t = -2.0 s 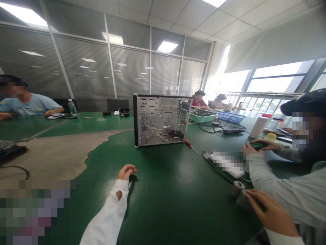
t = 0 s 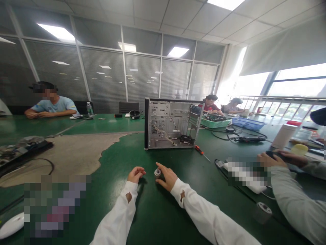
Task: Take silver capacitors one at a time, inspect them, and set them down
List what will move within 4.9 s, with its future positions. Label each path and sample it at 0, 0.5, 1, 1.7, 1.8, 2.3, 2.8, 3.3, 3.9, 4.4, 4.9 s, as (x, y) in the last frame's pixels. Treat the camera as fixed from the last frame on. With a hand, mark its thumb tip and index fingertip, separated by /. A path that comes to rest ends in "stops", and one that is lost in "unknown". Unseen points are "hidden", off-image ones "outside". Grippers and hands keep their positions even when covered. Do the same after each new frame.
left hand: (142, 173)/(143, 170) (157, 180)/(156, 169) (158, 181)/(158, 170) (156, 175)/(151, 167) (155, 173)/(151, 167) (156, 173)/(155, 171) (157, 172)/(156, 175) (157, 175)/(158, 175) (159, 177)/(158, 178) (159, 176)/(157, 178) (158, 175)/(158, 175)
right hand: (160, 182)/(158, 165) (165, 180)/(164, 164) (166, 183)/(162, 167) (165, 186)/(161, 167) (165, 186)/(162, 167) (162, 184)/(161, 168) (162, 182)/(161, 172) (165, 176)/(162, 172) (167, 168)/(161, 175) (169, 167)/(162, 172) (166, 173)/(164, 169)

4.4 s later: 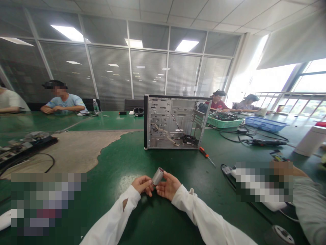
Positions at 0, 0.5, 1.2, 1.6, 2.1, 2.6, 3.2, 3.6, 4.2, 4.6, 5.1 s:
silver cylindrical capacitor: (158, 177) (159, 177) (155, 180) (155, 179) (154, 178) (153, 184) (152, 184) (154, 183) stops
left hand: (152, 180)/(152, 182) (152, 179)/(152, 179) (155, 183)/(153, 176) (152, 180)/(150, 174) (150, 176)/(151, 174) (157, 184)/(155, 179) (152, 179)/(152, 175) (151, 176)/(154, 175) (155, 182)/(155, 175) (155, 182)/(154, 176) (153, 186)/(154, 173)
right hand: (164, 172)/(157, 176) (160, 178)/(160, 173) (156, 191)/(160, 169) (156, 191)/(160, 169) (157, 190)/(161, 168) (157, 196)/(157, 174) (155, 197)/(158, 171) (157, 185)/(158, 173) (157, 186)/(159, 174) (157, 187)/(159, 174) (155, 190)/(159, 173)

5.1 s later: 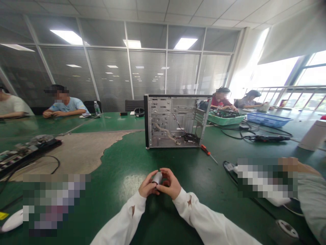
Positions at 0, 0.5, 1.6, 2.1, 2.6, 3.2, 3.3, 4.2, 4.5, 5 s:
silver cylindrical capacitor: (157, 180) (155, 179) (155, 181) (152, 178) (152, 177) (152, 177) (153, 177) (162, 187) (191, 211) outside
left hand: (156, 184)/(156, 171) (158, 184)/(155, 172) (160, 187)/(157, 177) (156, 182)/(153, 174) (149, 185)/(153, 172) (149, 184)/(152, 172) (149, 184)/(153, 172) (157, 184)/(156, 173) (157, 182)/(157, 174) (157, 182)/(157, 175)
right hand: (158, 187)/(161, 171) (163, 191)/(158, 171) (159, 178)/(157, 178) (170, 175)/(169, 175) (180, 176)/(173, 170) (180, 175)/(174, 171) (180, 175)/(174, 171) (162, 196)/(158, 179) (190, 219)/(186, 196) outside

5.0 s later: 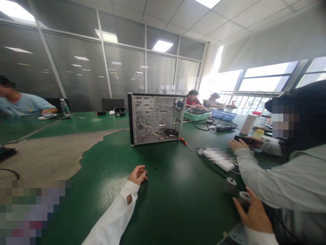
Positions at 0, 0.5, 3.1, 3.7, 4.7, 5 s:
silver cylindrical capacitor: (243, 201) (245, 200) hidden (193, 192) (140, 164) (142, 163)
left hand: (145, 173)/(144, 168) (138, 180)/(137, 175) (133, 171)/(134, 166) (133, 172)/(134, 167) (140, 171)/(140, 161) (142, 175)/(142, 161)
right hand: (234, 199)/(245, 187) (215, 207)/(217, 192) unknown

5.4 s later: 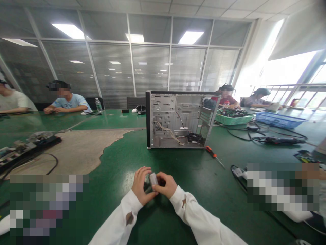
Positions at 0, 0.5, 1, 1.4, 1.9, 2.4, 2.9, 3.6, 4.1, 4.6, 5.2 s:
silver cylindrical capacitor: (153, 181) (153, 181) (150, 181) (151, 182) (152, 184) (156, 175) (156, 176) (155, 179) (154, 181) (149, 177) (143, 173)
left hand: (157, 191)/(153, 174) (156, 191)/(151, 174) (151, 184)/(146, 175) (152, 185)/(148, 177) (150, 180)/(150, 177) unknown
right hand: (154, 188)/(155, 182) (154, 188)/(154, 182) (155, 184)/(152, 180) (154, 193)/(152, 176) (154, 197)/(152, 178) (159, 179)/(158, 173) (160, 174)/(158, 174) (159, 174)/(153, 183) (158, 175)/(152, 186) (158, 179)/(154, 187) (159, 178)/(158, 180)

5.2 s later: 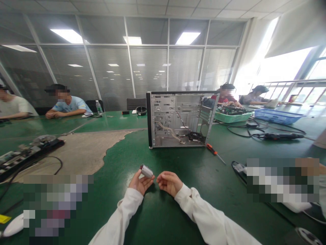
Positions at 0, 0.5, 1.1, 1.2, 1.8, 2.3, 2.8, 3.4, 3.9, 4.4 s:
silver cylindrical capacitor: (146, 171) (151, 176) (154, 178) (154, 177) (156, 182) (155, 179) (156, 181) (159, 179) (150, 175) (149, 176)
left hand: (142, 170)/(146, 169) (153, 183)/(149, 169) (157, 185)/(152, 169) (156, 184)/(151, 170) (158, 186)/(158, 178) (156, 186)/(156, 176) (159, 189)/(158, 178) (159, 188)/(158, 173) (150, 182)/(150, 170) (142, 184)/(147, 171)
right hand: (162, 175)/(161, 177) (168, 170)/(167, 170) (166, 171)/(165, 170) (165, 172)/(165, 171) (162, 176)/(161, 172) (161, 180)/(158, 175) (160, 180)/(157, 178) (163, 172)/(160, 172) (170, 176)/(168, 176) (180, 181)/(173, 176)

